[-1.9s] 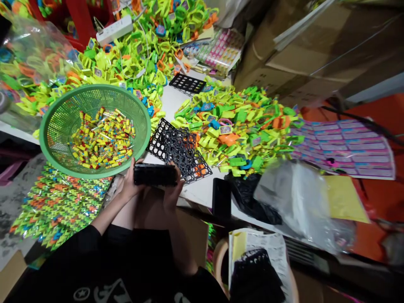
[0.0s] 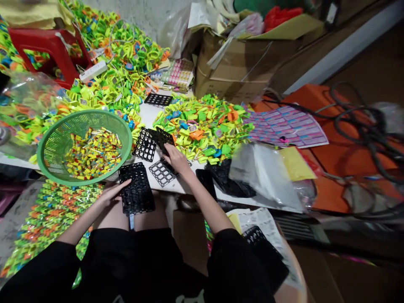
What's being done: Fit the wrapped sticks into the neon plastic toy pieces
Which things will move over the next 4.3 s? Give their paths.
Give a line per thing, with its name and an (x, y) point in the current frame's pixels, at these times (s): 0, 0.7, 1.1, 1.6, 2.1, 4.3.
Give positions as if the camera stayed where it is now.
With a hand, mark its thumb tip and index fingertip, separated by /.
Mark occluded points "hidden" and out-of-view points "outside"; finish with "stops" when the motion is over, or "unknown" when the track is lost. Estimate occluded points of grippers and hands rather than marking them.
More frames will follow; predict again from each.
stack of black plastic grids: (136, 188) (137, 172) (141, 170) (138, 166) stops
black plastic lattice sheets: (165, 141) (175, 135) (180, 154) (177, 163) (178, 163) hidden
thin black honeycomb grid: (162, 173) (162, 173) (162, 173) hidden hidden (184, 114)
left hand: (130, 182)/(131, 184) (132, 165)/(133, 165) (142, 177)/(135, 162) (172, 157)/(168, 150) (184, 152)/(171, 151) (171, 114)/(172, 112)
right hand: (165, 155)/(163, 145) (179, 150)/(178, 139) (178, 172)/(172, 161) (165, 181)/(167, 169) unknown

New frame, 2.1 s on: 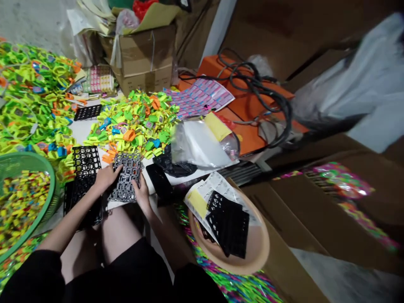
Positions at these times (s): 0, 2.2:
left hand: (123, 166)/(114, 168) (88, 138)/(89, 135)

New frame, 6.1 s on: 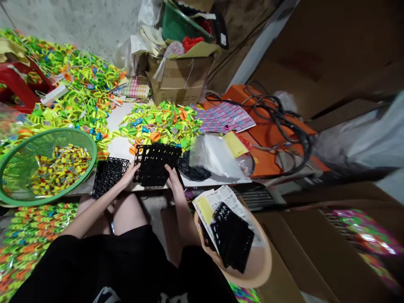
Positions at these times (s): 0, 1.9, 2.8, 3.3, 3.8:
stack of black plastic grids: (110, 178) (110, 178) (108, 182) (115, 172) (120, 170)
black plastic lattice sheets: (158, 164) (138, 169) (143, 171) (146, 173) (139, 172)
left hand: (141, 164)/(143, 160) (93, 200)/(87, 195) (103, 192)/(99, 189) (117, 185)/(105, 179) (127, 187)/(119, 172)

